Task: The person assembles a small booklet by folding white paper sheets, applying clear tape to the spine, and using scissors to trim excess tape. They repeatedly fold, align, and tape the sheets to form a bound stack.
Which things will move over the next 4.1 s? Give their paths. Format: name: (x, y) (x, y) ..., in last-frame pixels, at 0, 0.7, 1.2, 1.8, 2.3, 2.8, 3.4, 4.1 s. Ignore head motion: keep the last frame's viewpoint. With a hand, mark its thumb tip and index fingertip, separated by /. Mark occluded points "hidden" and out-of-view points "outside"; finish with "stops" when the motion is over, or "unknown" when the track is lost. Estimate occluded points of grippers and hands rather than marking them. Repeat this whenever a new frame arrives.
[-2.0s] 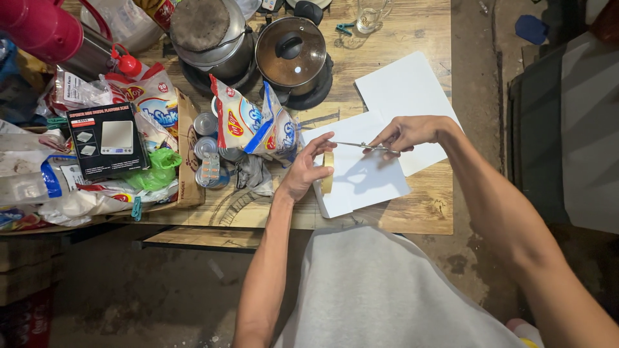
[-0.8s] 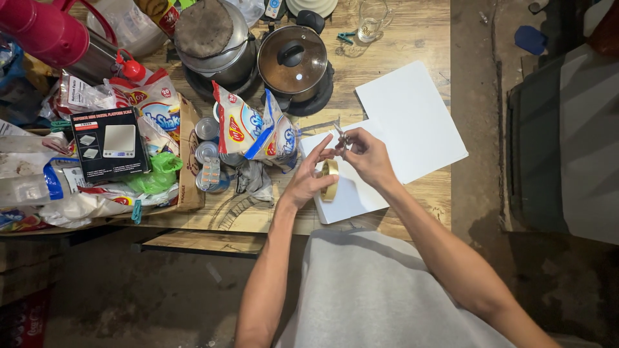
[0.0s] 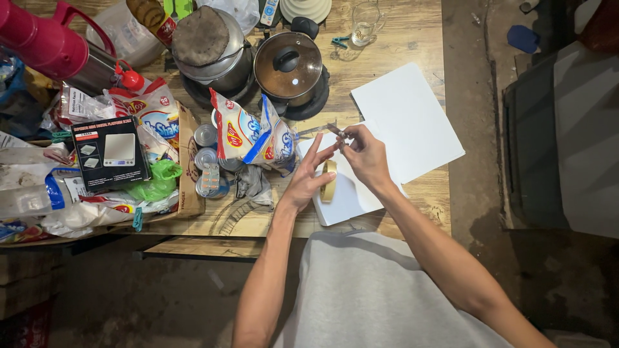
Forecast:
silver metal scissors: (339, 135) (371, 166) (370, 167) (397, 170) (426, 144) (420, 148) stops
roll of clear tape: (328, 182) (327, 186) (328, 188) (333, 193) (381, 210) (414, 221) (404, 223) (404, 223)
left hand: (335, 177)/(322, 133) (329, 186)/(322, 138) (330, 187)/(325, 139) (340, 193)/(331, 142) (443, 251)/(466, 215) (421, 230)/(447, 212) (380, 219)/(367, 189) (310, 231)/(287, 203)
right hand: (343, 144)/(346, 133) (395, 180)/(371, 168) (391, 179)/(368, 168) (414, 173)/(393, 163) (432, 159)/(436, 153) (424, 165)/(431, 157) (424, 162)/(429, 154) (329, 199)/(329, 196)

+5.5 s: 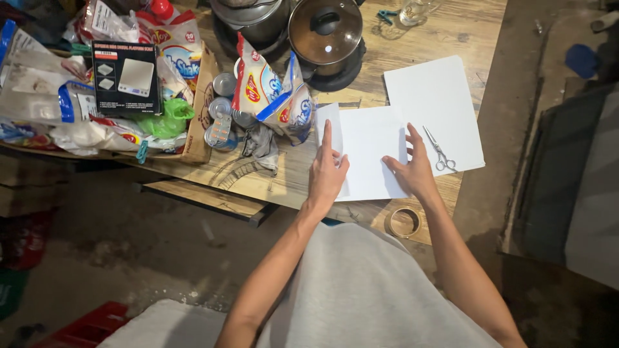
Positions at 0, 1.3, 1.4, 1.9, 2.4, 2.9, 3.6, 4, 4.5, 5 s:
small piece of clear tape: hidden hidden hidden hidden hidden hidden (373, 172) (356, 176) stops
left hand: (346, 161)/(326, 124) (347, 171)/(348, 138) (347, 171)/(348, 138) (343, 179)/(344, 140) (343, 182)/(344, 141) (343, 180)/(343, 139) (346, 180)/(340, 134) (345, 195)/(344, 147) stops
right hand: (383, 160)/(412, 125) (387, 161)/(418, 129) (387, 161)/(420, 129) (386, 162)/(420, 128) (386, 162)/(419, 128) (385, 162)/(419, 129) (377, 174)/(375, 174) (357, 178)/(358, 180) (356, 178)/(359, 180) (353, 182)/(357, 180)

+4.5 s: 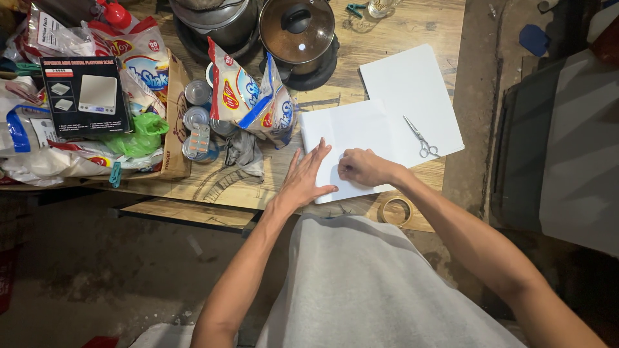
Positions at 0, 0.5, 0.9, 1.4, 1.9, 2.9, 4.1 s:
left hand: (336, 193)/(328, 145) (335, 194)/(329, 146) (335, 194)/(328, 147) (326, 170)/(333, 152) (336, 181)/(350, 159) (328, 172)/(328, 139) (329, 172)/(330, 142)
right hand: (344, 175)/(347, 177) (342, 180)/(345, 177) (339, 175)/(344, 165) (350, 156)/(347, 151) (362, 156)/(358, 156) (338, 129)/(338, 128) (333, 133)/(338, 124)

